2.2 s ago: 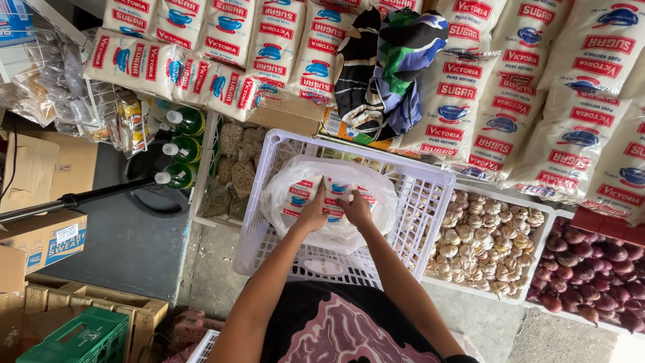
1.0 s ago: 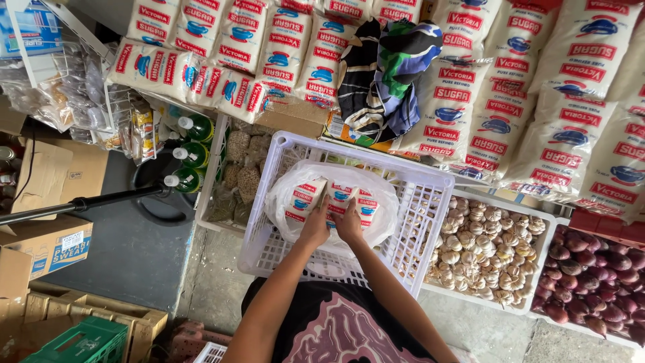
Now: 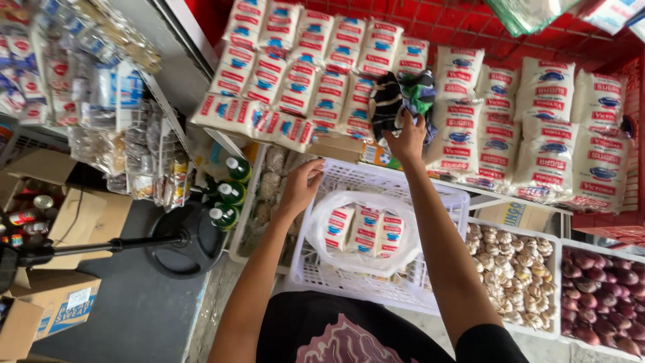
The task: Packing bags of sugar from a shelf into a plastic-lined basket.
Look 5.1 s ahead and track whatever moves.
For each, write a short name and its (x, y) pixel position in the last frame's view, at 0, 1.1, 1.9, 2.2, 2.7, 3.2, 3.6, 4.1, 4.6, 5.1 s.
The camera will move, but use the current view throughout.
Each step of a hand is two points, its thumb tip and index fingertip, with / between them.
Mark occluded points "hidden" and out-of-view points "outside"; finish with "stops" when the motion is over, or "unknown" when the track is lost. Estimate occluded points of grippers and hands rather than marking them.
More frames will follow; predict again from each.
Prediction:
patterned dark cloth: (401, 103) (316, 85) (315, 87) (316, 81) (314, 78) (333, 98) (341, 81) (386, 93) (411, 111) (418, 114)
small Victoria sugar bag: (281, 26) (281, 26) (281, 26) (281, 26) (287, 25) (277, 45) (305, 62) (345, 87) (395, 118) (385, 125)
left hand: (323, 174)/(324, 160) (260, 149)/(263, 100) (273, 69)/(282, 53) (288, 54)/(297, 22) (280, 47)/(302, 28) (270, 38)/(280, 24) (311, 66)/(330, 68) (364, 109)/(371, 95) (374, 101)/(394, 98) (379, 128)/(366, 97)
right hand: (383, 131)/(400, 103) (288, 93)/(317, 62) (292, 88)/(295, 83) (294, 85)/(297, 79) (292, 86)/(298, 67) (349, 95)/(350, 87) (356, 97)/(361, 87) (390, 113)/(398, 100) (425, 110)/(416, 101) (432, 117)/(424, 113)

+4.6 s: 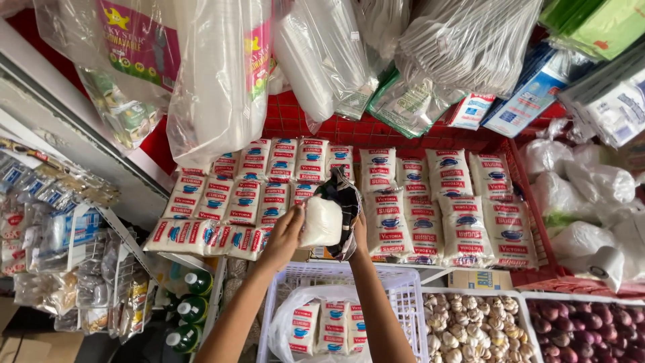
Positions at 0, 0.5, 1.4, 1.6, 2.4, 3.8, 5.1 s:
patterned dark cloth: (343, 207) (350, 208) (355, 218) (346, 218) (354, 221) (364, 213) (366, 212)
small Victoria sugar bag: (321, 222) (320, 226) (343, 231) (335, 230) (329, 245) (308, 256) (290, 264)
left hand: (301, 211)/(318, 205) (311, 232)/(298, 207) (366, 239)/(358, 201) (371, 252)/(359, 219) (348, 249)/(331, 225) (292, 267)/(295, 245) (294, 275)/(289, 274)
right hand: (352, 205)/(344, 199) (360, 209)/(354, 206) (365, 232)/(357, 198) (333, 240)/(329, 220) (343, 249)/(351, 234) (374, 213)/(367, 211) (369, 203)/(366, 200)

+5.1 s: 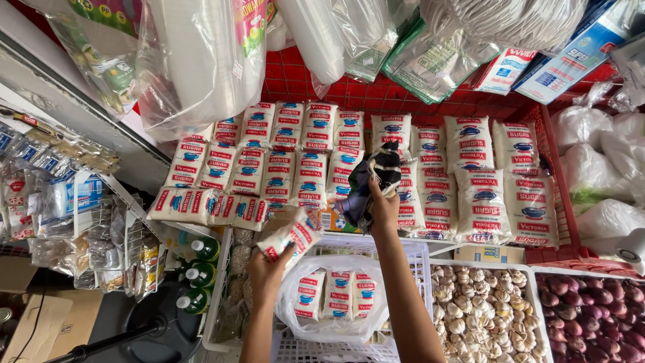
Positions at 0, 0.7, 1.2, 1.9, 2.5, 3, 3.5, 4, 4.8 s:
small Victoria sugar bag: (289, 238) (318, 236) (333, 264) (337, 306) (361, 305) (367, 305) (368, 309) (366, 303) (367, 299)
left hand: (293, 250)/(288, 248) (316, 253)/(314, 252) (315, 262)/(311, 247) (326, 286)/(318, 284) (359, 309)/(347, 281) (359, 317)/(356, 292) (356, 326)/(360, 301) (355, 328)/(359, 299) (338, 318)/(350, 295)
right hand: (374, 178)/(371, 174) (339, 239)/(337, 234) (336, 268)/(340, 248) (338, 299)/(342, 291) (366, 299)/(363, 299) (372, 295)/(374, 298) (371, 332)/(385, 310) (373, 315)/(380, 309) (374, 319)/(364, 292)

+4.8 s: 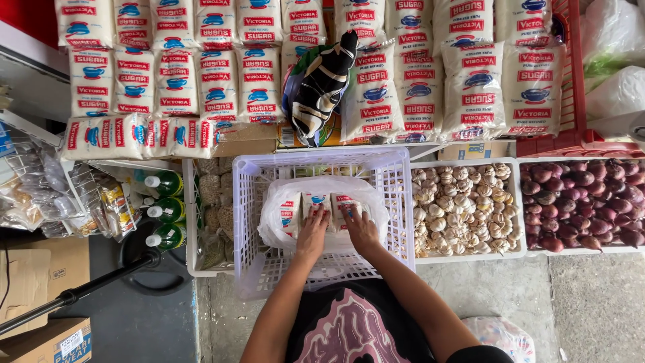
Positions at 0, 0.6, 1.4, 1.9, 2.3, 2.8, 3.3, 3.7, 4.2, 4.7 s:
patterned dark cloth: (319, 88) (319, 88) (319, 88) (319, 88) (327, 85) (324, 78) (169, 72) (184, 78) (191, 78) (232, 85)
small Victoria sugar bag: (85, 18) (85, 18) (85, 18) (85, 18) (85, 18) (85, 18) (85, 18) (81, 3) outside (108, 60)
left hand: (318, 235)/(328, 211) (319, 237)/(328, 211) (291, 232)/(295, 204) (303, 239)/(307, 211) (274, 173)/(271, 149) (176, 146)/(177, 130) (100, 99)/(102, 88) (64, 35)/outside (61, 22)/outside outside/(26, 52)
right hand: (356, 230)/(343, 206) (355, 229)/(344, 207) (341, 242)/(320, 225) (315, 244)/(316, 227) (290, 148)/(290, 127) (290, 106)/(299, 72) (135, 97)/(116, 74) (114, 109)/(116, 79) (131, 107)/(123, 80) (214, 74)/(191, 59)

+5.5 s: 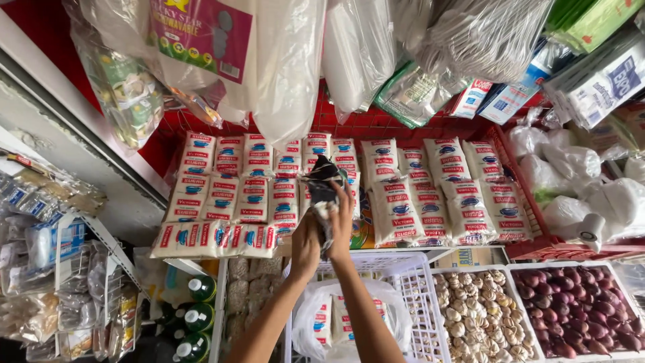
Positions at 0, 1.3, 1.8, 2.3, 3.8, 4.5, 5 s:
patterned dark cloth: (324, 190) (336, 234) (338, 232) (356, 233) (350, 213) (363, 208) (362, 194)
small Victoria sugar bag: (321, 222) (352, 213) (354, 211) (361, 210) (342, 235) (340, 232) (322, 251)
left hand: (310, 216)/(321, 211) (334, 209)/(330, 206) (315, 190)/(299, 174) (283, 182)/(284, 171) (350, 227)/(353, 204) (348, 237)/(342, 231) (318, 261)/(311, 250)
right hand: (329, 205)/(334, 181) (354, 204)/(342, 197) (365, 217)/(352, 212) (378, 205)/(368, 193) (372, 208)/(364, 204) (367, 187)/(373, 197) (368, 187)/(370, 171)

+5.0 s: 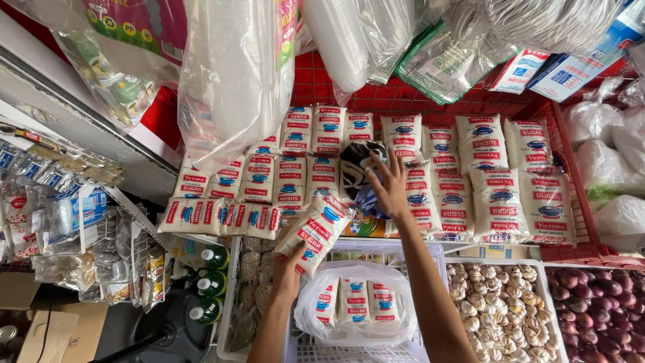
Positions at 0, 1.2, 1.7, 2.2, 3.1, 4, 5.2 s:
small Victoria sugar bag: (314, 234) (358, 300) (353, 318) (341, 307) (339, 299) (353, 306) (351, 295)
left hand: (305, 246)/(301, 232) (348, 305)/(346, 302) (340, 308)/(334, 307) (315, 320)/(316, 324) (318, 324)/(319, 327) (329, 345)/(329, 338) (337, 311)/(333, 293)
right hand: (367, 171)/(374, 151) (368, 300)/(364, 280) (354, 305)/(352, 295) (339, 285)/(341, 285) (331, 299)/(345, 279) (344, 280)/(345, 290) (339, 299)/(336, 289)

